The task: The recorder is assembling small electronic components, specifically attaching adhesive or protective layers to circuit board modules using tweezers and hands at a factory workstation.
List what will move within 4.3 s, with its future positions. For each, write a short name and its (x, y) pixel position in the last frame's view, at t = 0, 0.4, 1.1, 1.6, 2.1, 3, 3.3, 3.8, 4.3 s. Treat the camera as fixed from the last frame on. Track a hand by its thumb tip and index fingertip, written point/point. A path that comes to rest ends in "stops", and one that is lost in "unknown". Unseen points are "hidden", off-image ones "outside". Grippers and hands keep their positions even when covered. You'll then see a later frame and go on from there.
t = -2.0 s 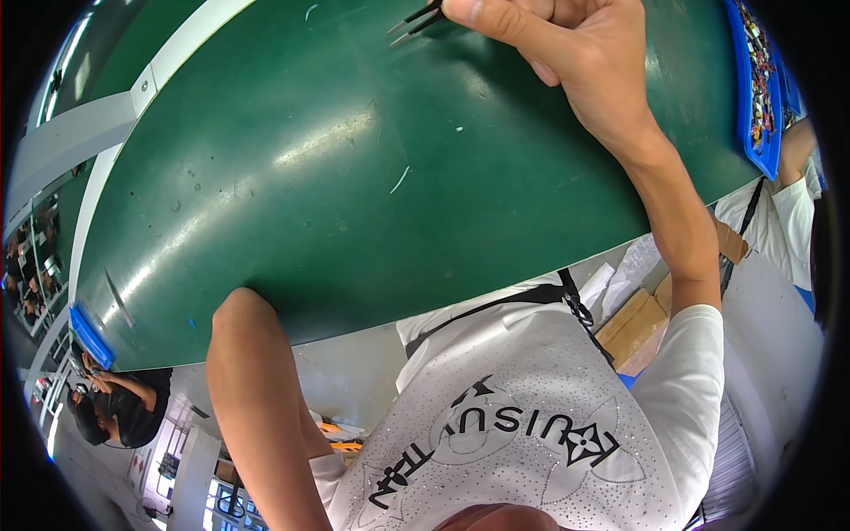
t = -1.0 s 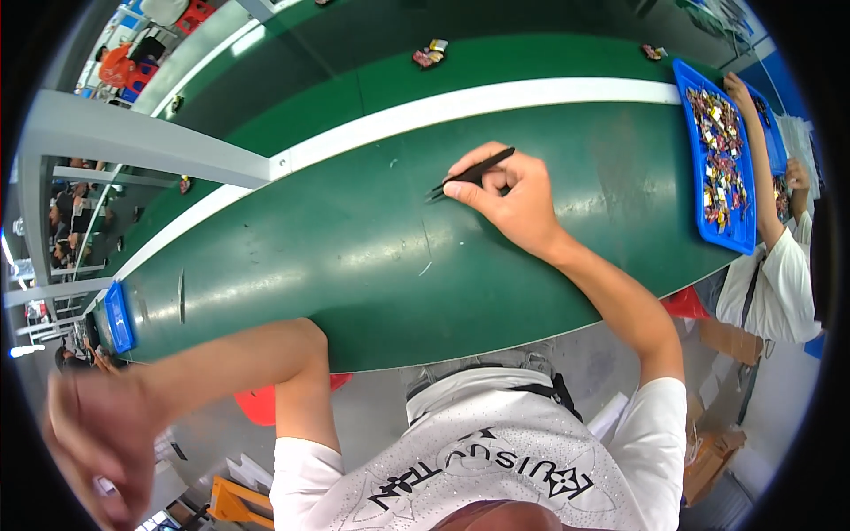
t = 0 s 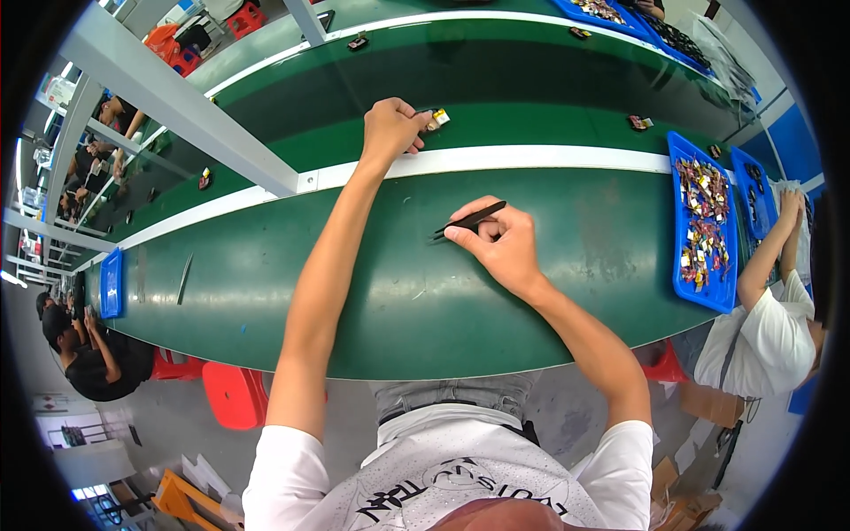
black tweezers: (470, 220) (479, 216) (492, 221) stops
small circuit module with battery: (433, 121) (421, 207) (425, 220) stops
left hand: (429, 117)/(415, 125) (419, 197)/(424, 198) (433, 220)/(439, 218) (428, 217)/(434, 215) (430, 218)/(437, 215) (434, 220)/(440, 216) (433, 216)/(439, 219) (432, 219)/(438, 219) (430, 221)/(429, 213)
right hand: (452, 231)/(458, 221) (463, 224)/(470, 213) stops

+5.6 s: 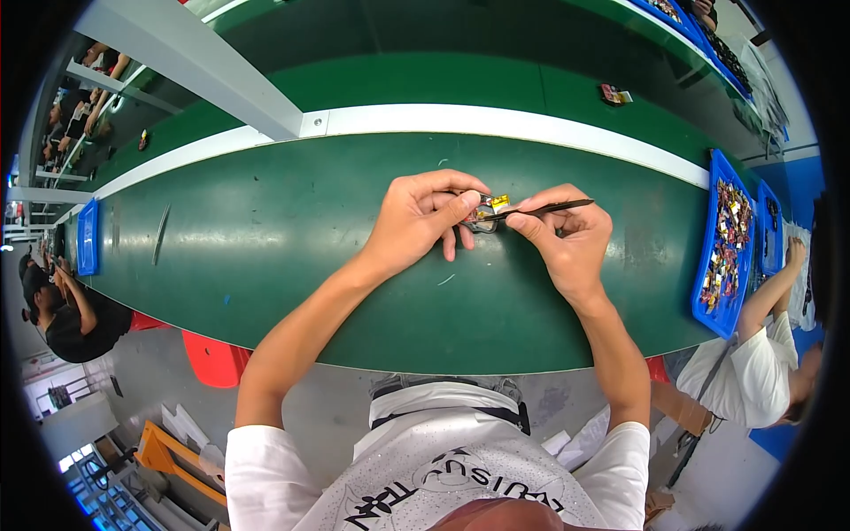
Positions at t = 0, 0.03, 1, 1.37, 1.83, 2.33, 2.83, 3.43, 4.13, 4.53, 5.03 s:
black tweezers: (539, 210) (539, 210) (542, 205) (545, 207) (543, 212) (541, 214) (536, 217) (543, 220) (534, 223) (536, 235) (524, 249)
small circuit module with battery: (489, 212) (489, 213) (481, 204) (485, 208) (499, 214) (500, 219) (492, 228) (480, 205) (469, 205) (484, 208) (483, 215)
left hand: (473, 194)/(485, 194) (474, 194)/(485, 194) (472, 191)/(483, 184) (475, 196)/(487, 193) (475, 199)/(494, 194) (480, 206)/(496, 200) (479, 209)/(492, 210) (468, 189)/(483, 183) (470, 191)/(483, 185) (474, 195)/(487, 188) (477, 209)/(484, 193)
right hand: (510, 216)/(521, 204) (510, 216)/(521, 204) (515, 209)/(524, 200) (516, 212)/(526, 203) (513, 217)/(523, 209) (510, 222)/(521, 214) (508, 225)/(516, 220) (513, 223)/(524, 212) (505, 223)/(516, 212) (507, 230)/(511, 229) (501, 232)/(501, 240)

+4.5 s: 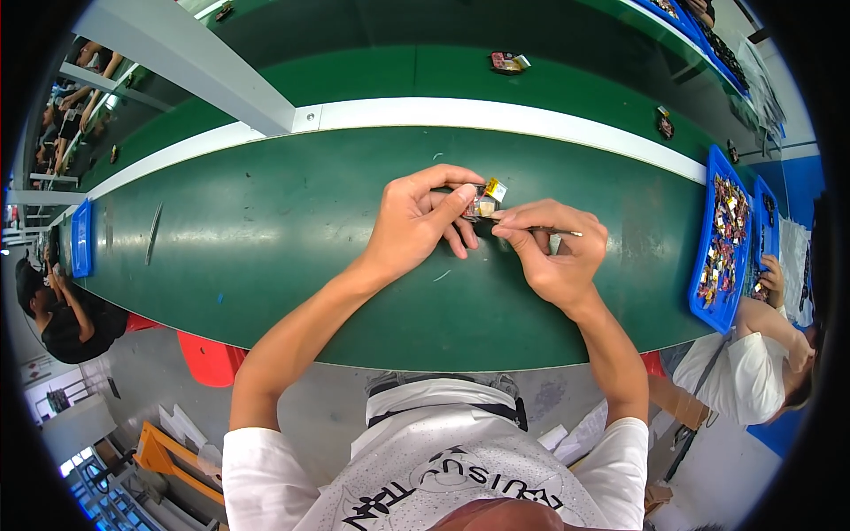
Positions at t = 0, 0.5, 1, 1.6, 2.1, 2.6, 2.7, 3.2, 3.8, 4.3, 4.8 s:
black tweezers: (534, 230) (521, 244) (547, 196) (516, 201) (514, 205) (515, 200) (514, 199) (523, 201) stops
small circuit module with battery: (485, 202) (482, 209) (476, 119) (360, 45) stops
small circuit module with battery: (509, 62) (509, 62) (509, 62) (509, 62) (476, 64) (497, 142) (470, 176) (465, 210) (461, 207) (471, 209) (468, 210)
left hand: (471, 190)/(483, 182) (473, 203)/(480, 187) (444, 111)/(446, 102) (443, 37)/(434, 36) (447, 53)/(437, 56) (450, 115)/(444, 116) (438, 150)/(436, 148) (452, 192)/(449, 196) (457, 199)/(454, 195) stops
right hand: (504, 224)/(508, 223) (497, 227)/(498, 234) (513, 196)/(527, 189) (494, 202)/(505, 194) (491, 206)/(502, 198) (490, 207)/(500, 196) (492, 210)/(501, 197) (499, 205)/(509, 196) stops

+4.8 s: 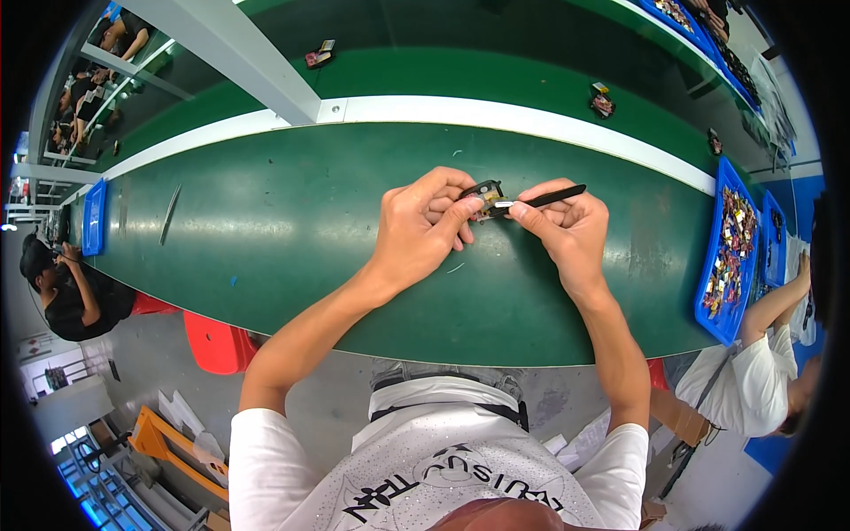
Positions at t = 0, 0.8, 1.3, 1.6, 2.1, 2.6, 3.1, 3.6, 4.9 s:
black tweezers: (538, 200) (542, 216) (541, 224) (537, 225) (534, 222) (533, 236) (524, 251) (537, 214) (543, 203)
small circuit module with battery: (486, 200) (487, 210) (485, 203) (480, 205) (478, 205) (481, 208) (484, 210) (483, 153) (335, 52)
small circuit module with battery: (602, 101) (602, 101) (602, 101) (602, 101) (602, 101) (602, 101) (602, 101) (602, 101) (479, 105)
left hand: (474, 201)/(473, 191) (475, 195)/(486, 197) (475, 194)/(484, 189) (472, 196)/(481, 190) (470, 196)/(478, 189) (474, 197)/(480, 193) (479, 209)/(480, 191) (463, 147)/(462, 140) (488, 93)/(472, 99)
right hand: (516, 205)/(522, 197) (512, 219)/(521, 211) (510, 222)/(522, 215) (508, 223)/(519, 216) (504, 224)/(517, 212) (504, 232)/(510, 229) (503, 236)/(503, 238) (511, 211)/(520, 207) (524, 201)/(528, 194)

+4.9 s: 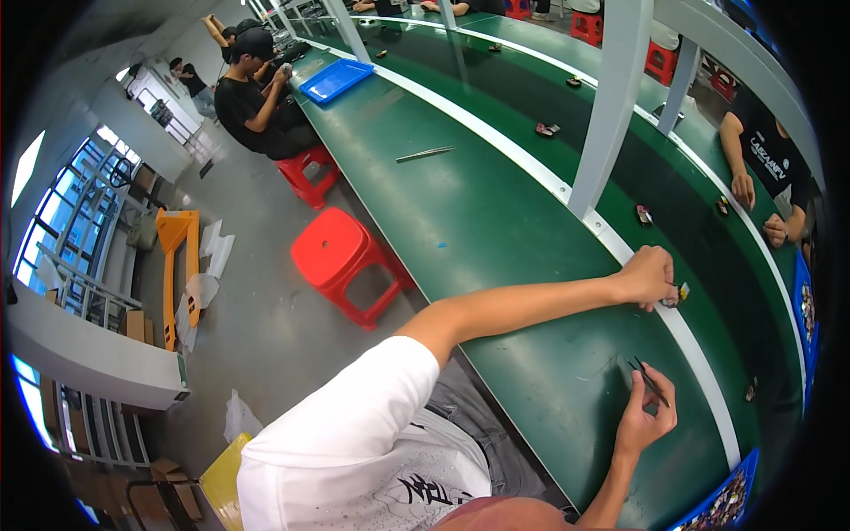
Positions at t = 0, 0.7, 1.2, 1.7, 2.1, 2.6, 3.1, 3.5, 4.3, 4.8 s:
small circuit module with battery: (675, 296) (658, 332) (667, 337) (669, 339) (671, 340) (676, 341) (683, 348) (671, 341) (667, 341) (678, 341)
left hand: (671, 292)/(660, 289) (624, 337)/(622, 337) (622, 344)/(622, 339) (621, 350)/(623, 343) (616, 356)/(624, 349) (617, 357)/(625, 348) (620, 359)/(626, 351) (624, 344)/(629, 339) (629, 341)/(631, 346) (634, 338)/(633, 348)

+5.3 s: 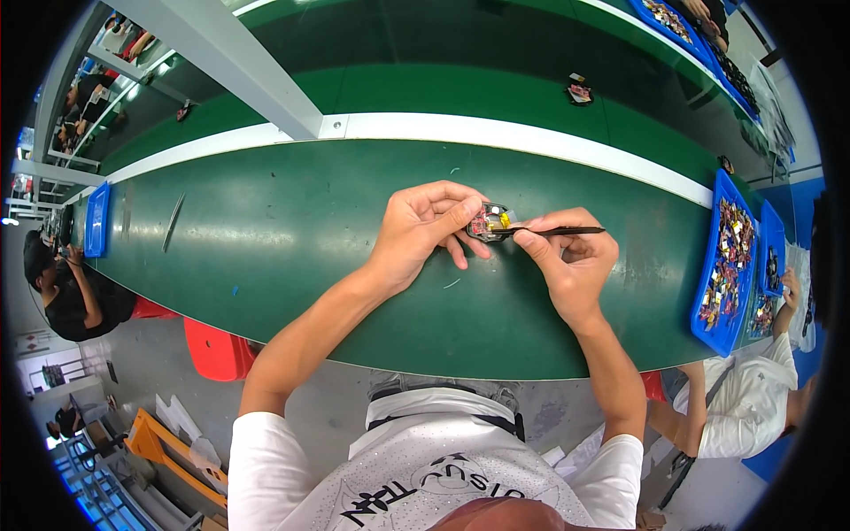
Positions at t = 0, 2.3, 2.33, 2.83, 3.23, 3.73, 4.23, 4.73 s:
black tweezers: (551, 231) (534, 245) (534, 246) (531, 273) (519, 280) (539, 238) (541, 225) (521, 231)
small circuit module with battery: (490, 223) (489, 226) (489, 226) (493, 223) (486, 224) (493, 201) (422, 72) (382, 71)
left hand: (475, 200)/(486, 203) (475, 202)/(481, 204) (475, 202)/(481, 205) (484, 218)/(489, 200) (478, 219)/(479, 205) (481, 192)/(480, 183) (400, 67)/(386, 56) (455, 60)/(449, 65)
right hand: (519, 233)/(532, 227) (505, 242)/(516, 235) (505, 242)/(516, 236) (508, 254)/(507, 257) (500, 256)/(495, 260) (517, 229)/(526, 228) (521, 220)/(532, 216) (503, 228)/(513, 224)

